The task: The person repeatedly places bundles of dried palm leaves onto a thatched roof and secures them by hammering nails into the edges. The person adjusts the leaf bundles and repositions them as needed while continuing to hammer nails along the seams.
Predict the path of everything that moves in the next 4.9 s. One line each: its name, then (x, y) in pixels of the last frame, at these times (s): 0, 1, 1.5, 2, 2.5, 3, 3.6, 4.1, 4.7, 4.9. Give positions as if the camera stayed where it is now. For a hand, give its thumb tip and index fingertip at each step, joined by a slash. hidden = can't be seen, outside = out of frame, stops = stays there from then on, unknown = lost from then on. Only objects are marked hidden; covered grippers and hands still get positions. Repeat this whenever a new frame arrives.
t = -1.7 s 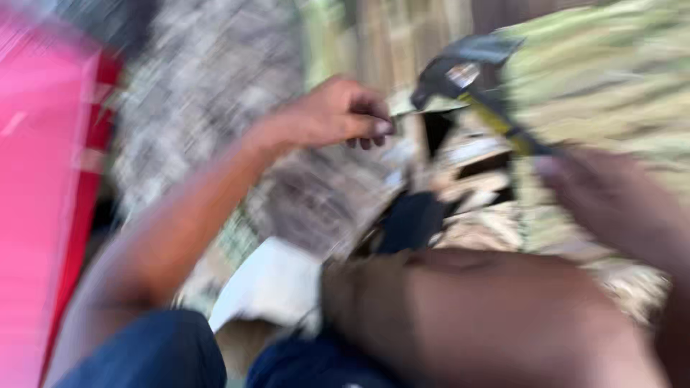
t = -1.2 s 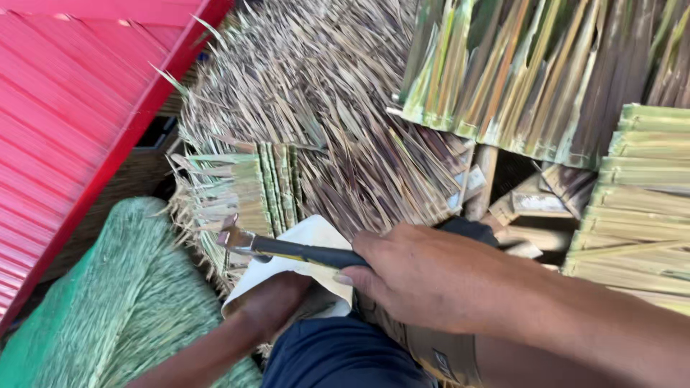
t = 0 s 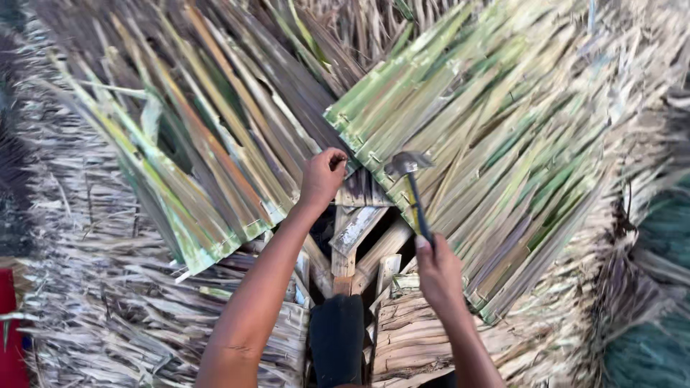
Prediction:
claw hammer with yellow and black handle: (416, 202) (434, 227) (427, 230) (430, 226) (439, 220) (499, 208) (424, 221) (373, 222) outside outside
pale green palm leaf panel: (485, 156) (485, 156) (476, 155) (465, 160) (459, 157) (451, 150) (459, 167) (414, 184) stops
left hand: (345, 165)/(344, 162) (395, 190)/(396, 192) (378, 172)/(376, 167) (380, 169)/(377, 167) (380, 166)/(372, 167) (376, 170)/(367, 169) (383, 169)/(370, 172) (324, 193)/(328, 186) outside outside
right hand: (419, 243)/(417, 251) (425, 250)/(423, 258) (425, 254)/(424, 270) (427, 253)/(427, 268) (439, 256)/(432, 267) (457, 251)/(444, 255) (428, 252)/(428, 260) (385, 251)/(399, 268) outside outside

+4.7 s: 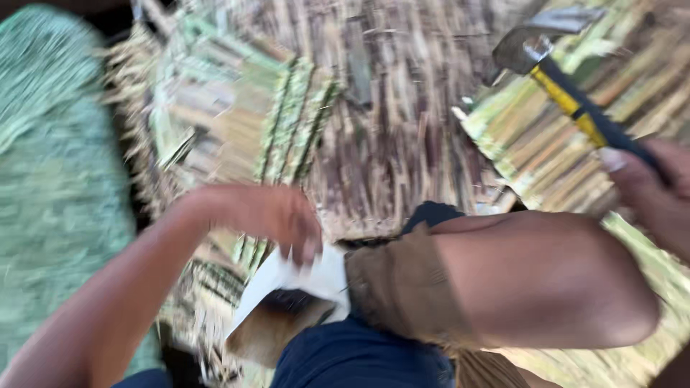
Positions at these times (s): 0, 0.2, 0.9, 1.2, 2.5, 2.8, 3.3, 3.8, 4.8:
claw hammer with yellow and black handle: (571, 102) (353, 133) (303, 213) (401, 130) (353, 165) (356, 155) (373, 149) (469, 129) outside
brown palm leaf panel with green stripe: (221, 124) (221, 124) (221, 124) (221, 124) (238, 155) (218, 151) (115, 145) (311, 153) outside
left hand: (313, 242)/(316, 246) (298, 321)/(302, 306) (244, 308)/(256, 306) (251, 149)/(254, 145) (308, 192)/(305, 184) (277, 175)/(285, 168) (122, 78)/(126, 81) unknown
right hand: (601, 161)/(602, 179) (389, 182)/(423, 197) (346, 243)/(376, 225) (435, 157)/(458, 143) (363, 178)/(370, 186) (366, 167)/(373, 178) (380, 163)/(386, 177) (459, 159)/(452, 170) (676, 263)/(683, 270)

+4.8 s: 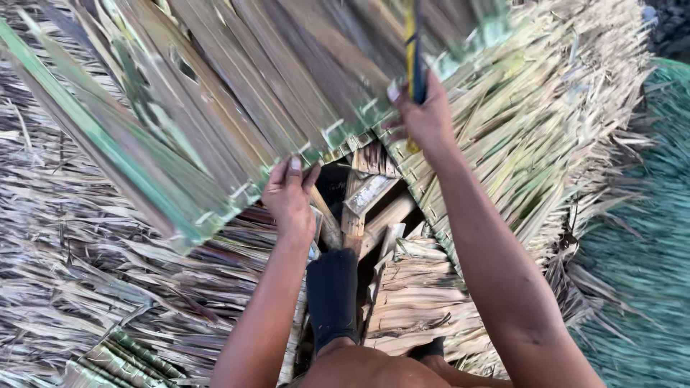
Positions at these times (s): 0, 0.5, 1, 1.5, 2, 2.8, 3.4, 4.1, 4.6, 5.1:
claw hammer with yellow and black handle: (414, 54) (388, 184) (403, 171) (390, 181) (389, 175) (389, 178) (379, 176) (390, 176) (231, 248) outside
brown palm leaf panel with green stripe: (248, 81) (267, 81) (276, 108) (288, 122) (286, 118) (286, 124) (280, 120) (278, 119) (263, 128) (263, 128)
left hand: (295, 165)/(294, 157) (259, 129)/(258, 125) (293, 166)/(293, 163) (333, 185)/(333, 179) (347, 162)/(346, 155) (354, 170)/(349, 154) (333, 183)/(343, 167) (339, 181)/(344, 165) outside outside
right hand: (392, 101)/(403, 94) (392, 201)/(396, 208) (405, 194)/(406, 212) (392, 196)/(402, 209) (396, 195)/(404, 213) (394, 197)/(404, 211) (388, 188)/(397, 204) (396, 196)/(399, 206) (270, 263)/(308, 264) outside

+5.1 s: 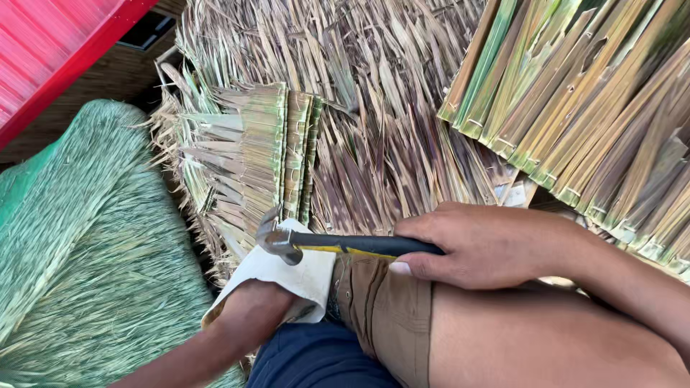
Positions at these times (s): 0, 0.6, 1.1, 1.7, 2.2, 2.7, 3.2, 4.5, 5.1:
claw hammer with yellow and black handle: (350, 244) (550, 126) (565, 203) (575, 180) (554, 200) (556, 197) (549, 188) (265, 158) (285, 244)
brown palm leaf panel with green stripe: (593, 113) (593, 113) (593, 113) (593, 113) (639, 106) (630, 110) (616, 110) (618, 56) (618, 56)
left hand: (277, 311)/(285, 297) (379, 148)/(387, 150) (528, 153)/(528, 155) (525, 153)/(524, 154) (486, 132)/(476, 131) (486, 135)/(477, 133) (488, 135)/(476, 138) (304, 330)/(312, 304) (304, 356)/(310, 357)
right hand: (392, 275)/(414, 266) (553, 175)/(554, 195) (559, 223)/(551, 238) (559, 215)/(558, 224) (549, 223)/(542, 237) (545, 215)/(542, 222) (553, 214)/(542, 226) (303, 211)/(339, 217) (315, 275)/(332, 272)

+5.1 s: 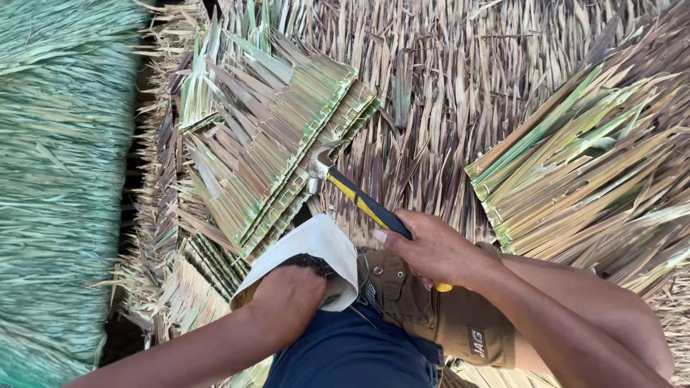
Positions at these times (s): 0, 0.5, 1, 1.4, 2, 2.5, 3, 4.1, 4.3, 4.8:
claw hammer with yellow and black handle: (363, 203) (421, 173) (353, 130) (364, 141) (415, 151) (572, 215) outside outside outside (442, 358)
purplish green palm leaf panel: (270, 151) (270, 151) (263, 138) (288, 135) (288, 141) (539, 52) (660, 365) (510, 361) (515, 359) (519, 368)
left hand: (307, 300)/(307, 303) (329, 189)/(338, 188) (304, 159)/(306, 155) (329, 200)/(332, 193) (326, 186)/(326, 178) (486, 60)/(499, 61) outside (507, 319)/(507, 318) (514, 330)/(513, 329) (484, 353)/(483, 358)
right hand: (382, 237)/(387, 242) (440, 212)/(452, 215) (364, 152)/(370, 157) (368, 158)/(379, 165) (412, 171)/(416, 180) (549, 226)/(542, 236) outside outside outside/(433, 383) (436, 356)/(420, 349)

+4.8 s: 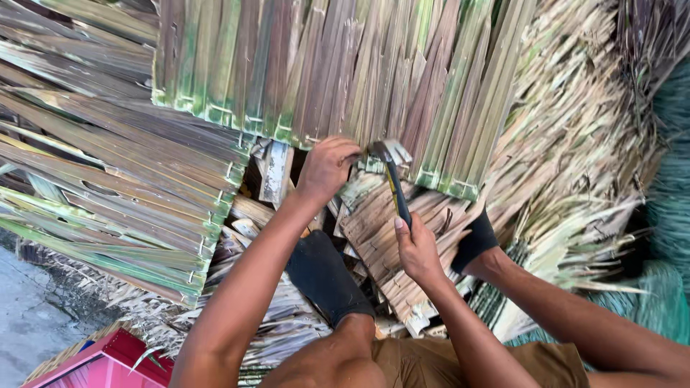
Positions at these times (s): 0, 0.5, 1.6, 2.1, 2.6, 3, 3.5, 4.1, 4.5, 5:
claw hammer with yellow and black handle: (397, 192) (400, 197) (400, 186) (397, 190) (388, 178) (392, 179) (428, 181) (164, 314) outside outside
purplish green palm leaf panel: (340, 75) (329, 88) (351, 72) (335, 76) (326, 78) (325, 68) (307, 73) stops
left hand: (352, 155)/(359, 150) (359, 153)/(363, 155) (321, 133)/(316, 136) (327, 138)/(316, 138) (322, 133)/(314, 138) (324, 128)/(316, 134) (302, 157)/(291, 147) outside outside outside
right hand: (397, 218)/(404, 227) (399, 225)/(399, 238) (402, 214)/(402, 232) (400, 215)/(399, 235) (392, 216)/(393, 225) (398, 213)/(410, 217) (417, 227)/(416, 236) (200, 320)/(242, 299) outside outside

